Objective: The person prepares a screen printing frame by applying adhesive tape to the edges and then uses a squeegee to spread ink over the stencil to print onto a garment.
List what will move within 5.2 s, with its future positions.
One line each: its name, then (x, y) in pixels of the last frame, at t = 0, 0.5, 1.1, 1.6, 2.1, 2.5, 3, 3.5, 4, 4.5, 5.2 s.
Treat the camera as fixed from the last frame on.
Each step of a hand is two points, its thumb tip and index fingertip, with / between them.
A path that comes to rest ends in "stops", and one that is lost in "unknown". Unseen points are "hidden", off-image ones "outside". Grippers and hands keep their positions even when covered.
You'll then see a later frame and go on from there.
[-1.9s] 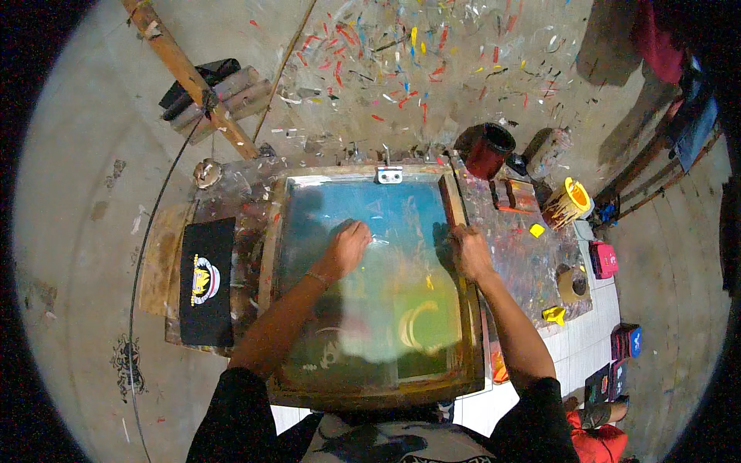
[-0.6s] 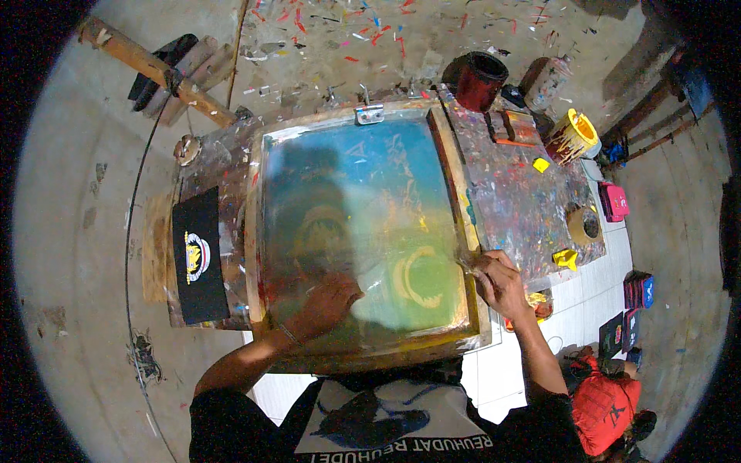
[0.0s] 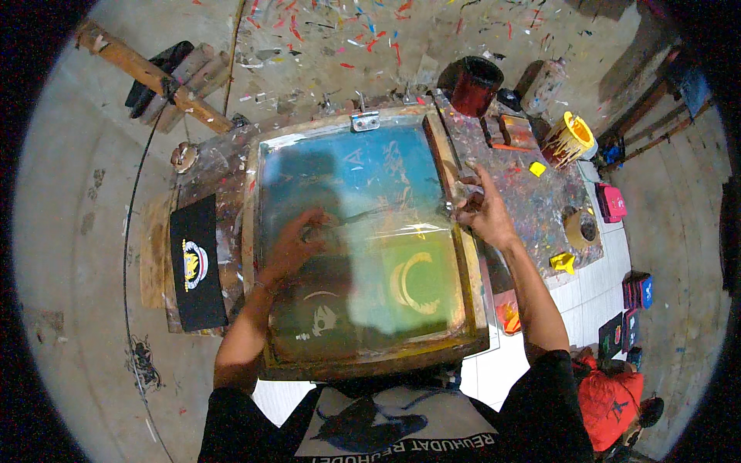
strip of clear tape: (388, 214) (385, 218) (386, 217) (393, 224) (399, 222) (396, 224) (399, 228) (391, 222) (404, 228) stops
squeegee with orange blade: (508, 132) (508, 132) (508, 132) (508, 132) (508, 132) (508, 132) (508, 132) (508, 132) (508, 132) (518, 128) (440, 193)
left hand: (326, 235)/(322, 217) (318, 213)/(321, 219) (330, 239)/(331, 212) (357, 235)/(358, 217) (358, 235)/(355, 228) (345, 231)/(345, 224) (348, 241)/(347, 231) (336, 239)/(335, 234) (411, 166)/(407, 149) (502, 161)/(498, 120) (421, 227)/(428, 161)
right hand: (460, 218)/(461, 184) (458, 212)/(465, 206) (451, 227)/(447, 210) (451, 225)/(446, 216) (449, 222)/(445, 215) (448, 222)/(445, 214) (449, 226)/(446, 218) (446, 218)/(447, 215) (514, 141)/(536, 126) (517, 106)/(532, 118) (452, 188)/(430, 148)

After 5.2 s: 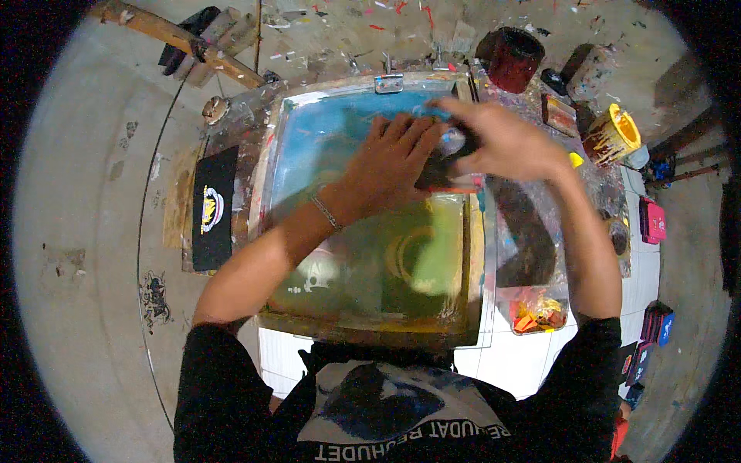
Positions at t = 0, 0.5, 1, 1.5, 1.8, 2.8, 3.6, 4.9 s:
wooden screen printing frame: (373, 214) (373, 214) (373, 214) (373, 214) (373, 214) (373, 214) (377, 198) (381, 124)
squeegee with orange blade: (449, 162) (415, 189) (418, 188) (415, 186) (470, 156) (513, 221) (394, 312) (623, 229)
left hand: (429, 196)/(440, 126) (320, 234)/(296, 204) (327, 278)/(318, 257) (365, 328)/(365, 298) (448, 268)/(461, 235) (439, 259)/(454, 230) (324, 332)/(318, 308) (153, 245)/(131, 196)
right hand: (462, 158)/(443, 112) (440, 198)/(428, 170) (440, 190)/(428, 172) (434, 191)/(427, 168) (492, 181)/(500, 142) (529, 249)/(544, 214) (426, 330)/(426, 315) (581, 272)/(586, 258)

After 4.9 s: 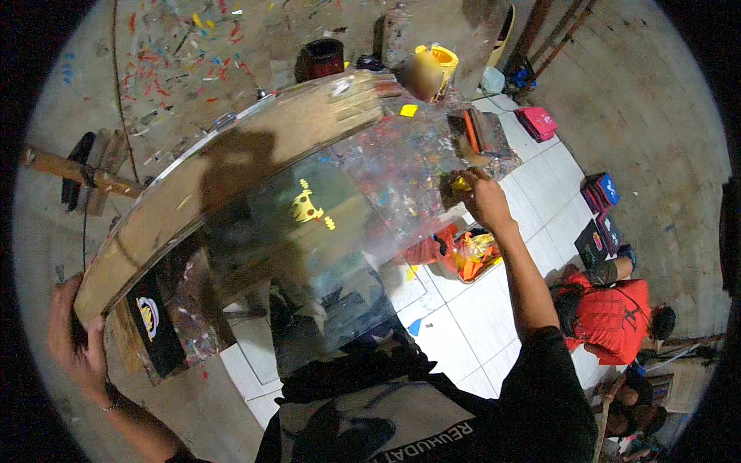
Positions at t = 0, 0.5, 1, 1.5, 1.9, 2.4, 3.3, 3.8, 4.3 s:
wooden screen printing frame: (232, 168) (264, 241) (276, 242) (263, 236) (262, 240) (268, 238) (276, 244) (274, 244) (249, 260)
crumpled yellow rag: (462, 183) (466, 184) (476, 180) hidden hidden hidden (469, 179) (476, 177) hidden
left hand: (101, 317)/(76, 283) (278, 372)/(259, 359) (281, 370)/(267, 351) (241, 367)/(215, 359) (272, 365)/(247, 353) (282, 362)/(260, 347) (290, 373)/(275, 346) (289, 372)/(270, 351) (235, 370)/(207, 354)
right hand: (471, 189)/(468, 176) (475, 192)/(464, 177) (486, 190)/(479, 181) (475, 171)/(473, 159) (472, 166)/(472, 162) (478, 172)/(472, 154) (478, 186)/(473, 176) (486, 183)/(481, 174) (486, 172)/(480, 161)

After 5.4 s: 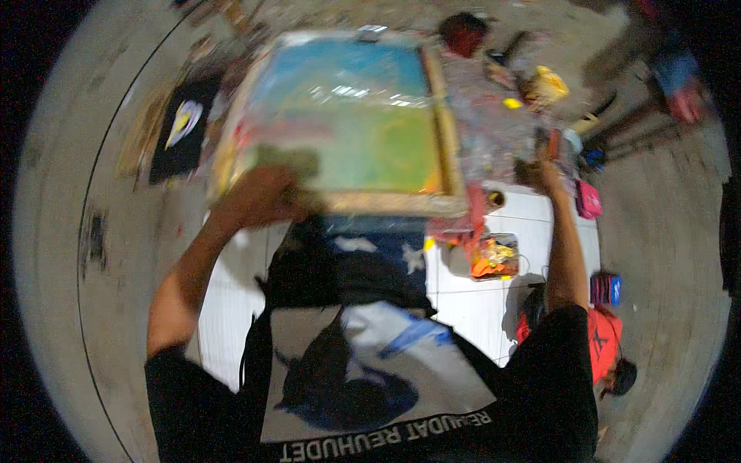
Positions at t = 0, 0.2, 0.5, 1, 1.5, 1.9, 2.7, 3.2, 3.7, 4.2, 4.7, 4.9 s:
wooden screen printing frame: (345, 125) (361, 96) (360, 81) (350, 111) (343, 118) (371, 76) (369, 81) (365, 94) (347, 116) (348, 128) stops
left hand: (300, 214)/(286, 190) (279, 170)/(260, 139) (238, 111)/(220, 74) (253, 193)/(238, 154) (227, 188)/(223, 141) (233, 51)/(213, 19) (232, 65)/(210, 34) (253, 140)/(246, 95) (288, 204)/(273, 172) (304, 228)/(296, 203) (306, 228)/(302, 199) (304, 226)/(301, 199)
right hand: (535, 173)/(538, 169) (536, 178)/(540, 176) (541, 185)/(542, 181) (535, 183)/(538, 183) (532, 163)/(536, 151) (514, 112)/(520, 111) (515, 119)/(518, 106) (493, 168)/(495, 141) (488, 169)/(495, 147) stops

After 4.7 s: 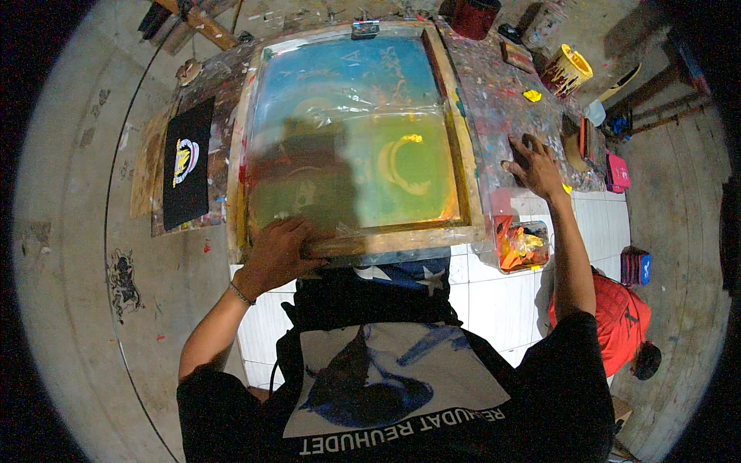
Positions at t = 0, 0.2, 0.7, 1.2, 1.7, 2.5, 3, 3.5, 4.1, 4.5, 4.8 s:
left hand: (322, 262)/(313, 233) (320, 260)/(313, 234) (321, 263)/(311, 234) (319, 263)/(307, 239) (319, 262)/(307, 236) (319, 262)/(314, 234) (320, 263)/(312, 237) (320, 265)/(314, 235) (523, 126)/(522, 109) (518, 133)/(517, 113) (519, 136)/(518, 115)
right hand: (505, 166)/(512, 138) (505, 166)/(512, 138) (505, 169)/(512, 140) (504, 171)/(511, 142) (501, 168)/(510, 141) (503, 169)/(512, 140) (507, 169)/(514, 141) (504, 169)/(511, 142) (533, 103)/(541, 111) (530, 108)/(532, 111) (540, 112)/(540, 114)

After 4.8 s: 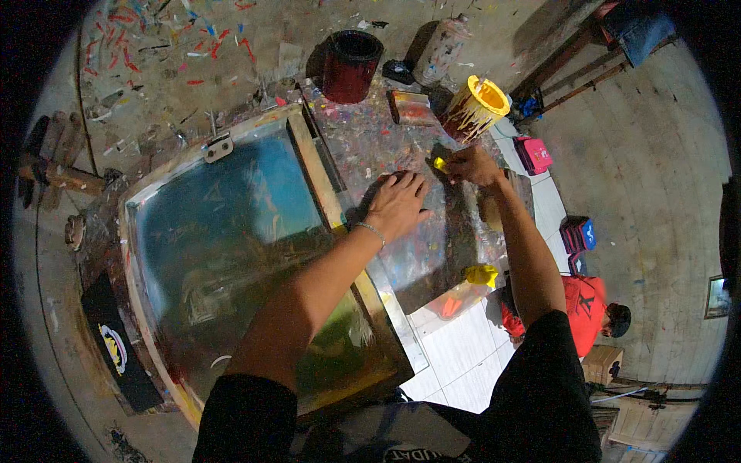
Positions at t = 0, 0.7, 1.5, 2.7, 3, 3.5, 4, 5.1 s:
left hand: (428, 214)/(422, 186) (429, 213)/(424, 185) (418, 205)/(416, 193) (456, 271)/(461, 255) (459, 270)/(463, 255) (459, 269)/(460, 258) (458, 273)/(459, 258) (303, 417)/(288, 392)
right hand: (447, 168)/(448, 168) (433, 167)/(438, 166) (438, 162)/(441, 154) (497, 272)/(495, 264) (480, 261)/(477, 251) (476, 262)/(477, 253) (471, 253)/(469, 234) (487, 227)/(490, 216)

